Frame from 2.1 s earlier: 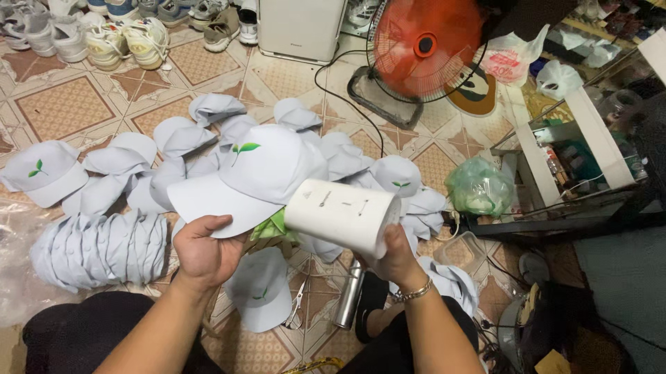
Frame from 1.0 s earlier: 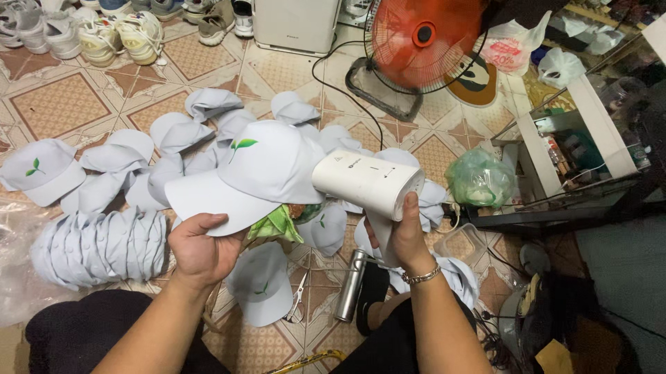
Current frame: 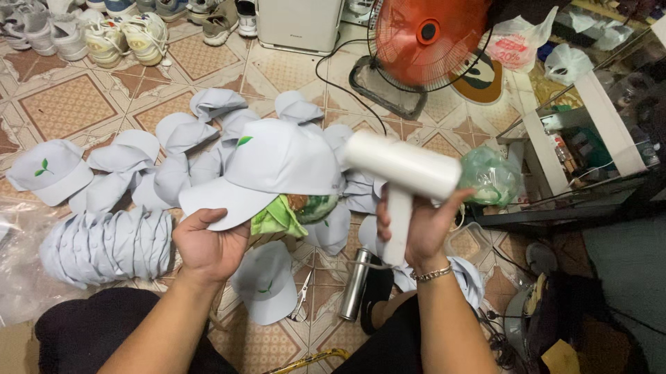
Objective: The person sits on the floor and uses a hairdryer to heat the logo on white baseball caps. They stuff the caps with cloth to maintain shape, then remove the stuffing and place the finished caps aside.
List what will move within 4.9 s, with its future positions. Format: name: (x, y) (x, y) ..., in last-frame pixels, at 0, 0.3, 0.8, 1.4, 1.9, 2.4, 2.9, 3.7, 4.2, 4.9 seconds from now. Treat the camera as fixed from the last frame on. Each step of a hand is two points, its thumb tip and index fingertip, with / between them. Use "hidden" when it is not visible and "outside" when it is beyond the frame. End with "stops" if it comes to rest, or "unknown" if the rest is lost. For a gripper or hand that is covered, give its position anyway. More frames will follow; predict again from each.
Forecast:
white baseball cap with green sprout logo: (268, 169) (290, 177) (290, 180) (261, 173) (257, 168) (340, 201) (340, 190) (186, 197) (212, 208) (254, 208)
white handheld steamer dryer: (402, 171) (421, 161) (422, 162) (372, 183) (410, 169) (435, 174) (436, 177) (301, 269) (304, 344) (299, 350)
light green cloth: (278, 219) (293, 229) (295, 233) (289, 222) (204, 155) (280, 202) (280, 183) (130, 194) (163, 206) (210, 196)
brown patterned plush cloth: (298, 202) (314, 216) (316, 220) (308, 206) hidden hidden hidden hidden hidden hidden
green striped watermelon plush: (319, 207) (335, 220) (336, 224) hidden hidden (290, 155) (303, 139) hidden hidden hidden
left hand: (218, 210)/(232, 181) (235, 217)/(248, 187) (238, 223)/(252, 188) (235, 223)/(249, 187) (286, 238)/(286, 231) (300, 322)/(316, 254) (302, 251)/(302, 237) (154, 208)/(160, 190) (173, 223)/(180, 202) (221, 220)/(232, 205)
right hand: (474, 194)/(394, 187) (386, 189)/(397, 180) (383, 180)/(396, 185) (350, 209)/(356, 205) (380, 182)/(382, 188) (412, 191)/(394, 182) (397, 196)/(396, 185) (313, 288)/(310, 266) outside/(294, 358) (355, 268)/(380, 258)

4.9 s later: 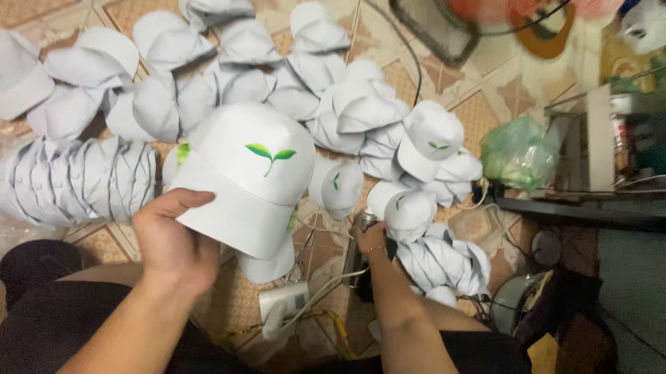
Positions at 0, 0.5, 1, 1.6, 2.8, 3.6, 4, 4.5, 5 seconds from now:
white baseball cap with green sprout logo: (248, 175) (241, 171) (267, 178) (271, 170) (269, 183) (231, 193) (187, 155) (259, 195) outside
silver spray can: (362, 249) (420, 230) outside (359, 312) (356, 290) (394, 251) (354, 268) (336, 317) (336, 317)
light green cloth: (183, 154) (159, 171) hidden hidden (178, 159) (110, 192) (85, 179) (187, 213) outside
left hand: (200, 193)/(216, 166) (196, 191)/(209, 157) (206, 207)/(235, 158) (200, 202)/(237, 150) (212, 237)/(236, 158) (212, 244)/(188, 206) (147, 175)/(148, 149) (254, 205)/(250, 178) outside
right hand: (350, 226)/(377, 217) (454, 211)/(514, 164) (615, 361)/outside (355, 275)/(379, 244) (342, 283)/(367, 246) (367, 251)/(413, 214) (349, 238)/(381, 217) (310, 266)/(335, 228) outside

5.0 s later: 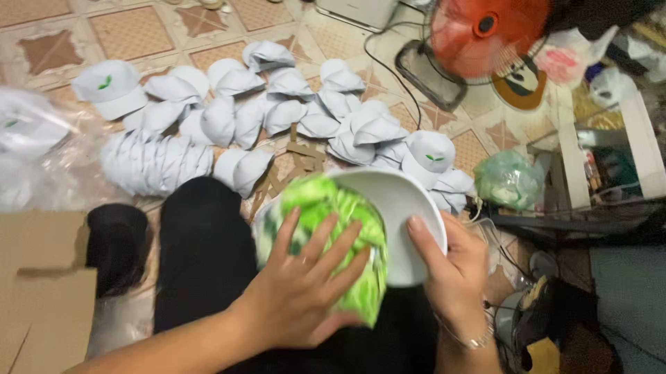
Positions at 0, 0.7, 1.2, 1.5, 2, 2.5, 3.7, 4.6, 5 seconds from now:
white baseball cap with green sprout logo: (390, 223) (442, 266) (294, 128) (250, 160) (240, 166) (305, 162) (347, 291) (331, 279) (340, 283)
light green cloth: (338, 239) (163, 328) (223, 263) stops
brown patterned plush cloth: hidden (288, 269) (281, 281) (281, 281) hidden hidden hidden hidden hidden
green striped watermelon plush: (279, 231) outside stops
brown cardboard strip: hidden hidden hidden hidden (313, 178) (395, 147) hidden (348, 251) (319, 274)
left hand: (359, 322)/(362, 251) (189, 373)/(187, 321) (334, 217)/(333, 212) (254, 183)/(253, 185) (258, 199)/(256, 199) (301, 208)/(293, 193) (326, 307)/(345, 293) (314, 291)/(309, 284) (312, 298)/(305, 292)
right hand: (416, 226)/(410, 218) (511, 282)/(501, 268) (347, 199)/(341, 196) (318, 204)/(313, 201) (315, 185)/(320, 180) (397, 130)/(397, 122) (342, 298)/(329, 291) (351, 265)/(348, 247) (331, 288)/(324, 272)

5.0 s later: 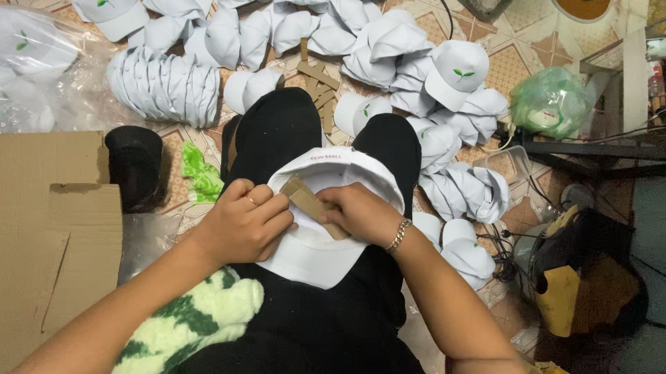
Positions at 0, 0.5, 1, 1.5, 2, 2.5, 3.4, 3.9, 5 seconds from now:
white baseball cap with green sprout logo: (328, 213) (324, 215) (315, 216) (318, 212) (325, 197) (320, 207) (319, 214) (330, 217) (294, 240)
brown cardboard strip: (310, 205) (306, 221) (303, 234) (307, 226) (324, 209) (319, 210) hidden hidden hidden
left hand: (291, 224)/(283, 216) (290, 225)/(280, 220) (282, 227)/(282, 221) (284, 205)/(281, 189) (270, 186)/(276, 164) (260, 191)/(283, 158) (330, 219)/(336, 186) (344, 222)/(359, 188) (254, 186)/(300, 203)
right hand: (322, 219)/(316, 203) (327, 235)/(310, 216) (309, 264)/(307, 239) (358, 208)/(398, 182) (381, 194)/(389, 172) (381, 203)/(371, 177) (337, 249)/(345, 219) (355, 230)/(385, 222) (371, 237)/(348, 216)

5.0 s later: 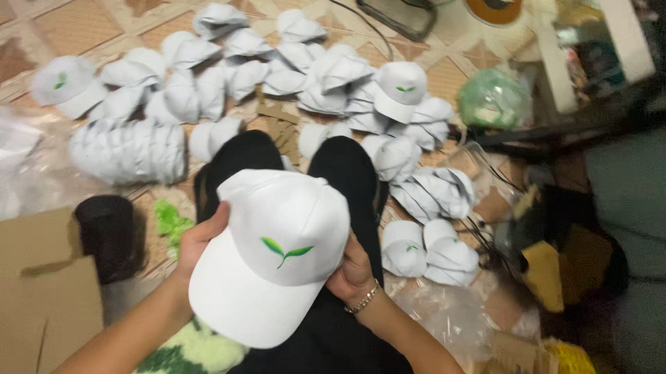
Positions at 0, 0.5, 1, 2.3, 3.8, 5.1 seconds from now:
white baseball cap with green sprout logo: (273, 249) (288, 275) (425, 218) (436, 257) stops
white baseball cap with green sprout logo: hidden (279, 170) (279, 170) (279, 170) (259, 166) (277, 151)
left hand: (223, 204)/(269, 212) (250, 216)/(280, 229) (248, 178)/(271, 181) (248, 181)/(259, 169) (238, 113)/(237, 110) (258, 128)/(257, 114)
right hand: (343, 232)/(320, 218) (382, 232)/(324, 239) (487, 252)/(467, 230) (428, 254)/(425, 255) (277, 179)/(263, 148) (287, 146)/(297, 127)

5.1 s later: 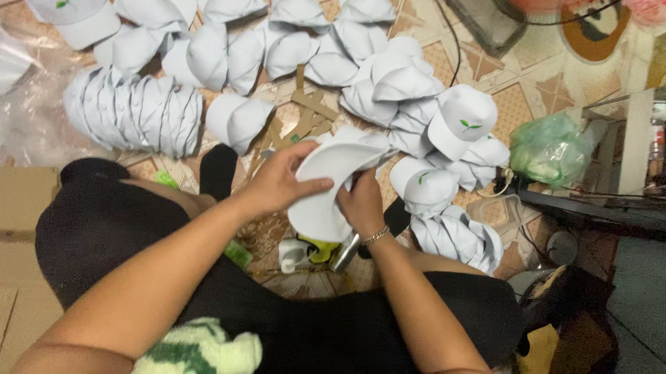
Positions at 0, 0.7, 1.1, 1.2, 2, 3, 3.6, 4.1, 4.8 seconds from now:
yellow and navy cloth: (321, 249) (321, 249) (321, 249) (321, 249) (321, 249) (321, 249) (321, 249) (329, 223) (258, 252)
green striped watermelon plush: (203, 350) outside outside outside (327, 352) (348, 292) (319, 149) (253, 114) (255, 124)
white baseball cap with green sprout logo: (333, 185) (300, 111) (308, 123) (282, 221) outside (301, 351) (245, 202) (220, 145) (224, 152)
left hand: (333, 183)/(333, 157) (277, 106)/(262, 84) (241, 150)/(218, 113) (204, 246)/(122, 197) outside outside (197, 217)/(169, 183) (203, 157)/(177, 134) (204, 161)/(196, 147)
right hand: (344, 178)/(362, 158) outside/(206, 361) outside outside outside (348, 360)/(356, 357) (390, 204)/(392, 206) (326, 236)/(329, 229) (267, 243)/(272, 219)

